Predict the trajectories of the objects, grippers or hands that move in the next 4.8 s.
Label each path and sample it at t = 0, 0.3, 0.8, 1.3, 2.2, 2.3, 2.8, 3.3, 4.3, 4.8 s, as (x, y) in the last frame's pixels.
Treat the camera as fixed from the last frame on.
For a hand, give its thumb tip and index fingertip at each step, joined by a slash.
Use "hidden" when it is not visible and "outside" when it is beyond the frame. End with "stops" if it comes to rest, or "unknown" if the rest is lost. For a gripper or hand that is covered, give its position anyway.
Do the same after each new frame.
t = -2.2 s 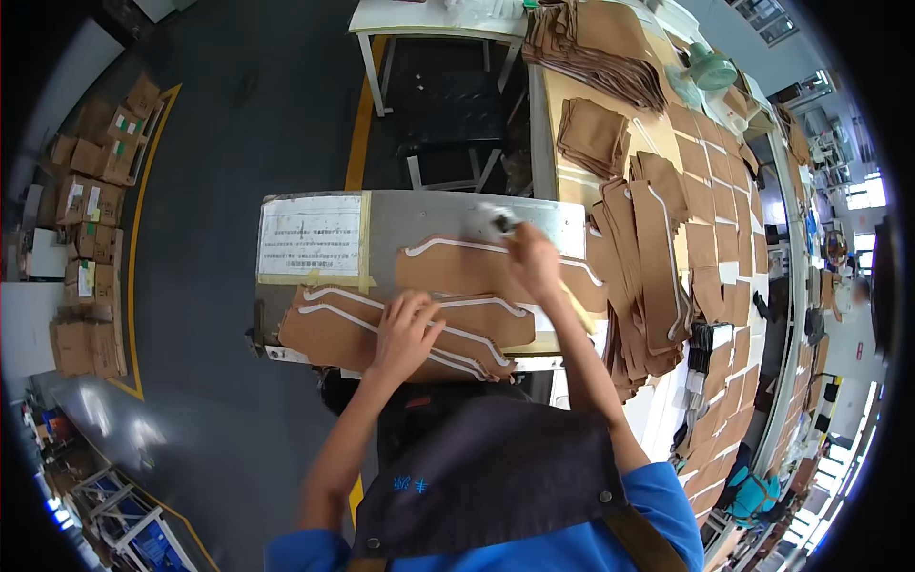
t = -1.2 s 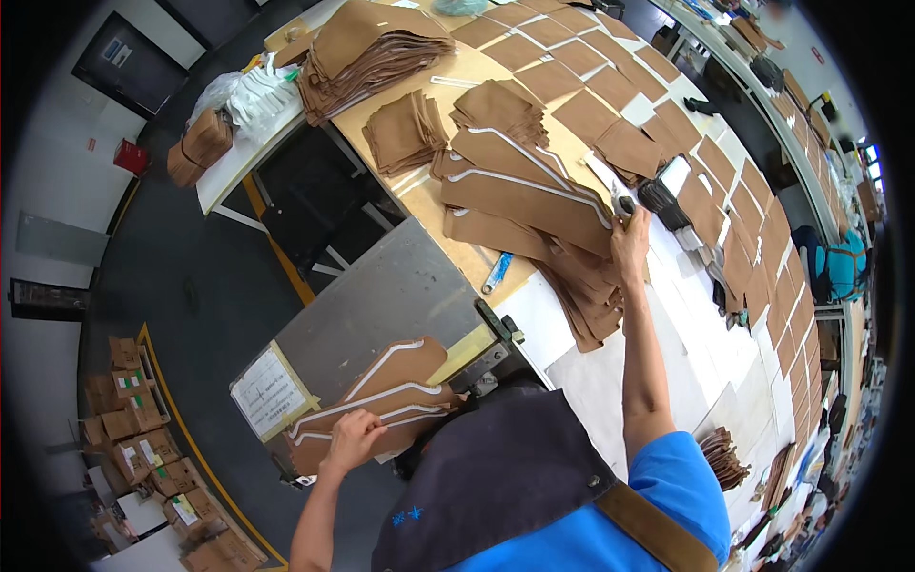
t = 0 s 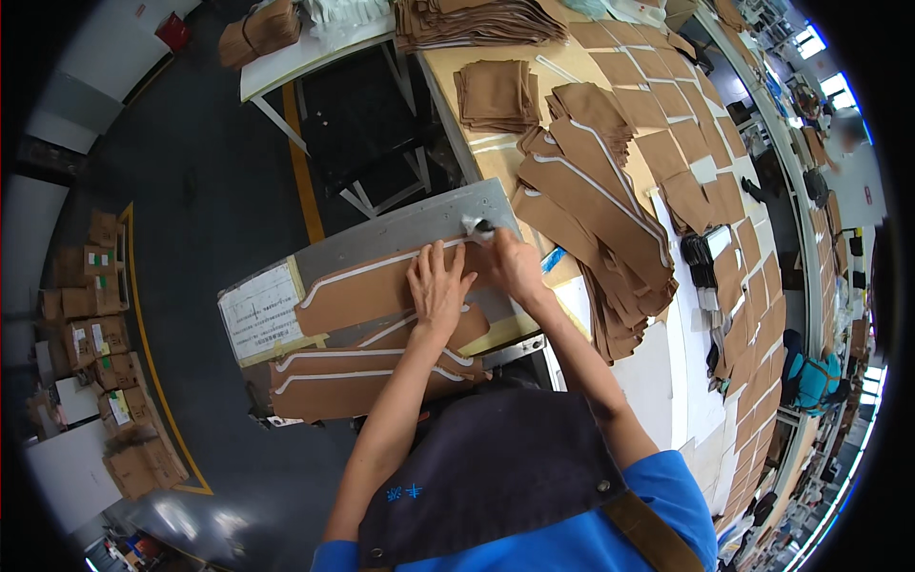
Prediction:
hammer with wrapped head and yellowish handle: (512, 252) (513, 246) (508, 243) (482, 249) (389, 269) (387, 272) (545, 239) (646, 241) (518, 229) (506, 238)
brown leather panel with white strip: (393, 289) (394, 288) (397, 290) (418, 279) (439, 275) (440, 276) (444, 271) (530, 226) (581, 199) (581, 199)
brown leather panel with white strip: (372, 365) (372, 365) (372, 365) (372, 365) (372, 365) (372, 365) (373, 383) (375, 386) (401, 284) (397, 286)
left hand: (472, 275)/(461, 246) (471, 274)/(460, 246) (475, 276)/(464, 246) (395, 298)/(371, 276) (400, 303)/(373, 279) (399, 303)/(372, 279) (388, 378)/(378, 361) (379, 370)/(373, 364) (479, 268)/(465, 239) (480, 268)/(465, 239)
right hand: (494, 239)/(504, 237) (484, 242)/(494, 238) (482, 248)/(488, 233) (456, 250)/(467, 244) (364, 280)/(365, 268) (363, 281)/(364, 269) (519, 237)/(525, 220) (633, 237)/(636, 219) (492, 233)/(502, 225) (480, 229)/(491, 224)

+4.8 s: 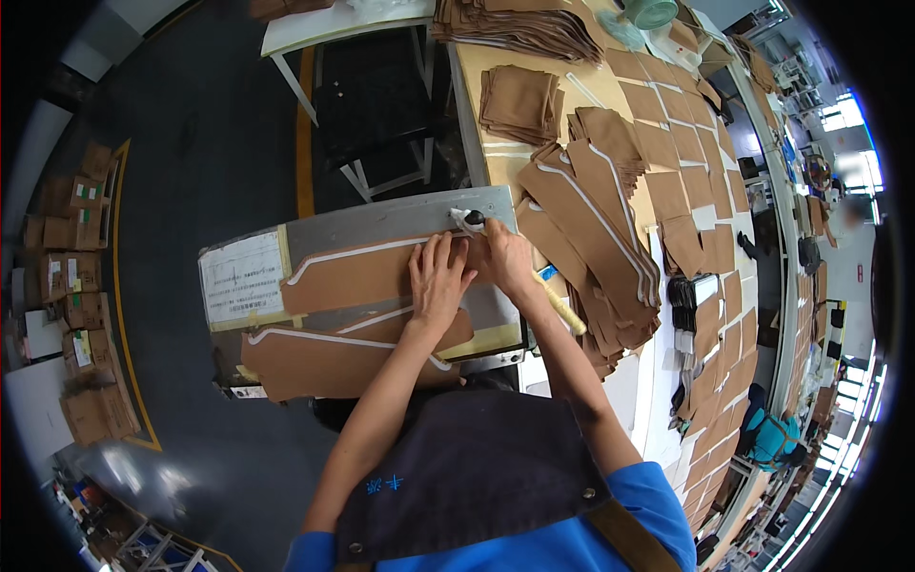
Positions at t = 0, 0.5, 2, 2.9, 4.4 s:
hammer with wrapped head and yellowish handle: (505, 249) (512, 256) (396, 258) (600, 274) (509, 246)
brown leather panel with white strip: (383, 275) (404, 271) (432, 275) (498, 226) (588, 219)
brown leather panel with white strip: (347, 366) (347, 366) (347, 366) (338, 364) (386, 271)
left hand: (472, 273)/(464, 242) (405, 280)/(388, 256) (401, 291)/(381, 266) (373, 359)/(373, 342) (464, 271)/(461, 242)
right hand: (480, 235)/(492, 232) (481, 245)/(494, 239) (364, 256)/(371, 248) (591, 264)/(601, 252) (482, 235)/(494, 229)

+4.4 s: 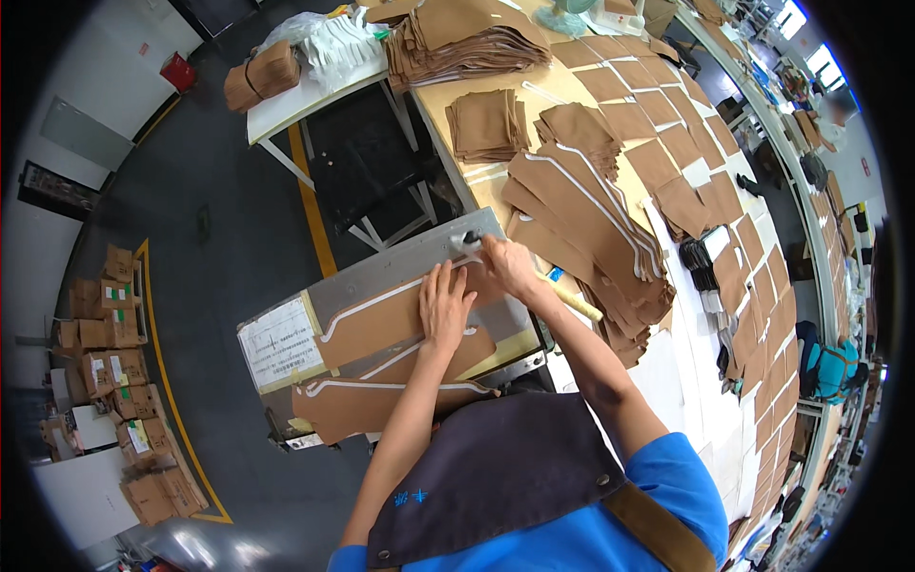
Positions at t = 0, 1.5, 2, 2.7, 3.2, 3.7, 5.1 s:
hammer with wrapped head and yellowish handle: (508, 260) (445, 284) (414, 274) (413, 288) (462, 263) (549, 255) (527, 280)
brown leather panel with white strip: (405, 310) (450, 298) (454, 295) (452, 298) (445, 297) (458, 285) (591, 222)
brown leather panel with white strip: (379, 408) (379, 408) (379, 408) (379, 408) (379, 408) (386, 404) (410, 322)
left hand: (473, 294)/(463, 268) (443, 318)/(417, 298) (421, 323)/(393, 304) (412, 321)/(386, 304) (409, 330)/(385, 312) (423, 403)/(415, 381) (459, 298)/(458, 282)
right hand: (481, 256)/(490, 249) (422, 291)/(430, 281) (389, 279)/(398, 272) (384, 293)/(389, 283) (434, 264)/(440, 255) (545, 258)/(543, 244) (511, 277)/(518, 267)

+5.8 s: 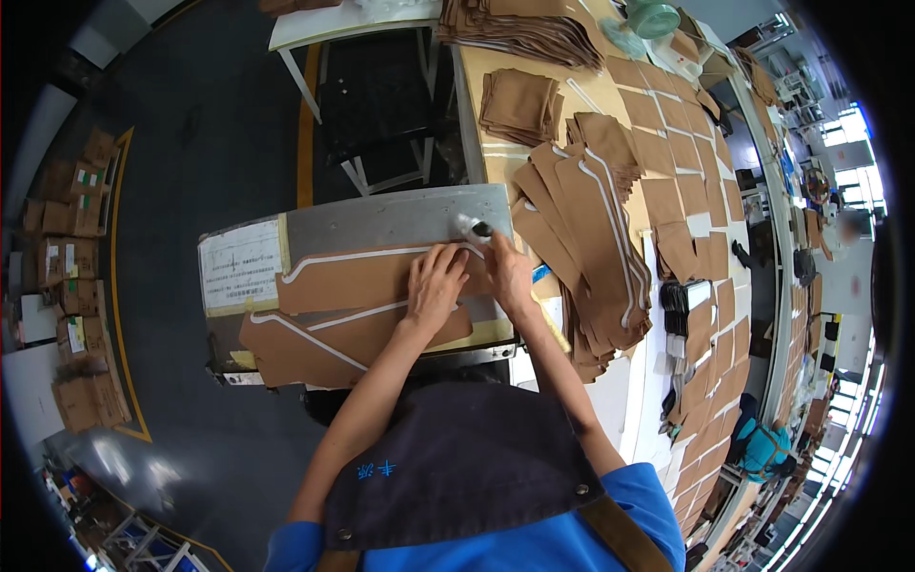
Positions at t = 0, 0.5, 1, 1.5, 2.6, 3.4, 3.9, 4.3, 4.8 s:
hammer with wrapped head and yellowish handle: (508, 262) (499, 266) (462, 247) (400, 248) (553, 263) (631, 321) (518, 266) (509, 261) (503, 260)
brown leather panel with white strip: (383, 277) (377, 278) (423, 271) (432, 274) (438, 269) (601, 226) stops
brown leather panel with white strip: (365, 332) (365, 332) (365, 332) (365, 332) (365, 332) (435, 277) (409, 283) (399, 281) (395, 281)
left hand: (465, 278)/(465, 253) (463, 278)/(463, 256) (410, 280)/(386, 254) (390, 287)/(372, 266) (385, 323)/(379, 307) (424, 252)/(426, 245) (465, 275)/(465, 251) stops
right hand: (484, 252)/(492, 243) (474, 254)/(482, 241) (440, 247)/(449, 241) (373, 252)/(377, 239) (538, 257)/(546, 243) (624, 307)/(637, 309) (496, 249)/(508, 249) (486, 248)/(495, 242) (480, 249)/(488, 239)

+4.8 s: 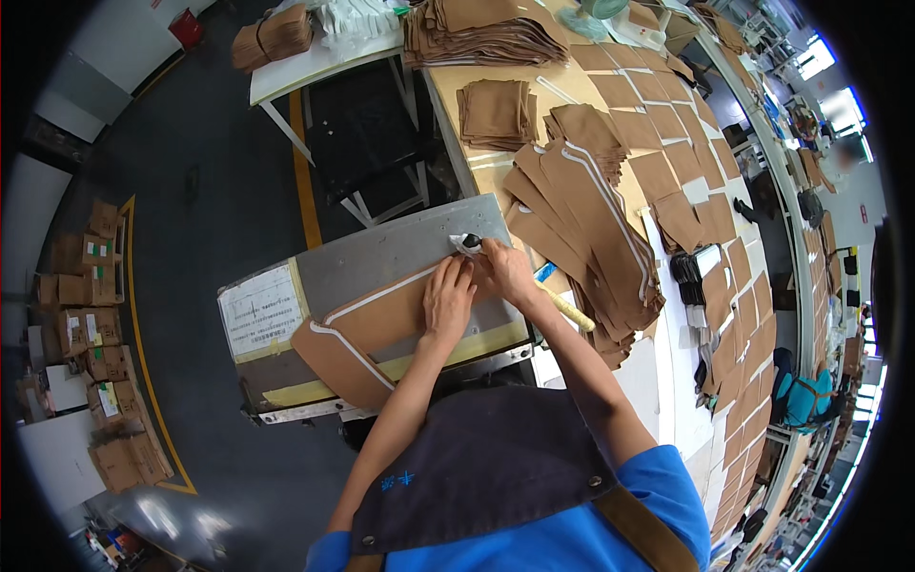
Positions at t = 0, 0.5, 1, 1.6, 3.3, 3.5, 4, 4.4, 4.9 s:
hammer with wrapped head and yellowish handle: (505, 266) (529, 259) (449, 264) (423, 272) (563, 290) (520, 251) (508, 256) (505, 256) (514, 260)
brown leather panel with white strip: (403, 303) (426, 294) (468, 276) (466, 276) (593, 220) stops
brown leather panel with white strip: (346, 372) (346, 372) (346, 372) (346, 372) (418, 291) (407, 302) (404, 309) stops
left hand: (472, 288)/(468, 264) (425, 304)/(404, 282) (417, 302)/(401, 280) (419, 303)/(400, 278) (395, 285)/(390, 277) (476, 280)/(468, 254) (483, 288)/(476, 260) stops
right hand: (481, 259)/(486, 249) (506, 249)/(517, 249) (421, 262)/(430, 256) (396, 271)/(401, 261) (556, 282)/(561, 275) (499, 242)/(509, 240) (483, 252)/(492, 244) (477, 251)/(486, 241) (493, 255)/(502, 248)

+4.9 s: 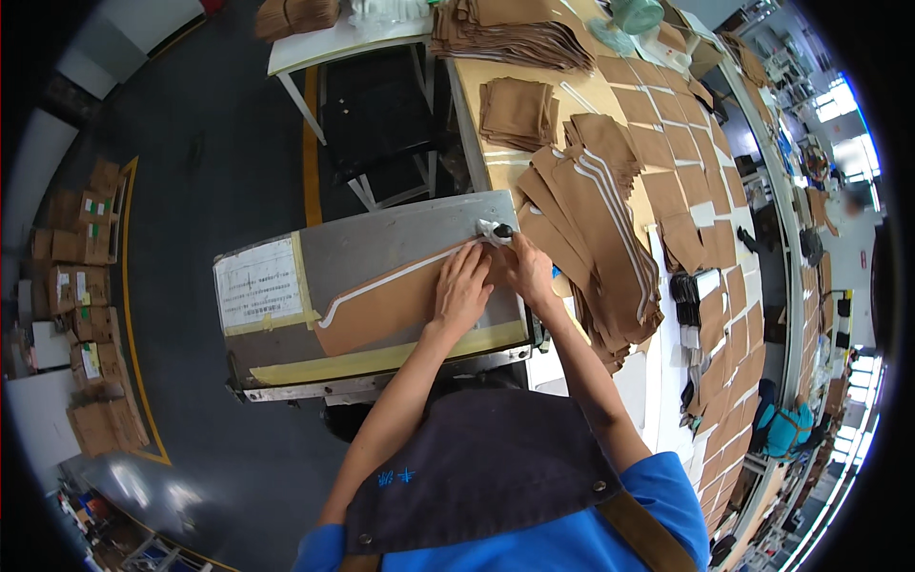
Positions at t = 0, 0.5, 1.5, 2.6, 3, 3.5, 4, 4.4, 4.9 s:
hammer with wrapped head and yellowish handle: (526, 260) (439, 281) (462, 274) (565, 282) (647, 325) (662, 372) (657, 408) (662, 394) (662, 394)
brown leather panel with white strip: (407, 297) (448, 288) (451, 284) (440, 260) (562, 244) (561, 245) (561, 245) (557, 240) (554, 248)
stack of long brown leather panels: (592, 246) (592, 246) (592, 246) (592, 246) (592, 246) (592, 246) (592, 246) (594, 264) (590, 269)
left hand: (489, 286)/(488, 257) (424, 313)/(409, 286) (403, 318)/(393, 297) (403, 227)/(404, 220) (584, 184)/(590, 175) (554, 248)/(531, 238) (556, 239)/(532, 243) (573, 245)/(533, 244) (588, 287)/(564, 262)
right hand: (506, 252)/(515, 246) (426, 278)/(431, 266) (451, 264)/(463, 258) (534, 268)/(530, 254) (615, 320)/(626, 309) (634, 365)/(649, 356) (647, 382)/(656, 379) (622, 287)/(615, 275) (634, 294)/(631, 300)

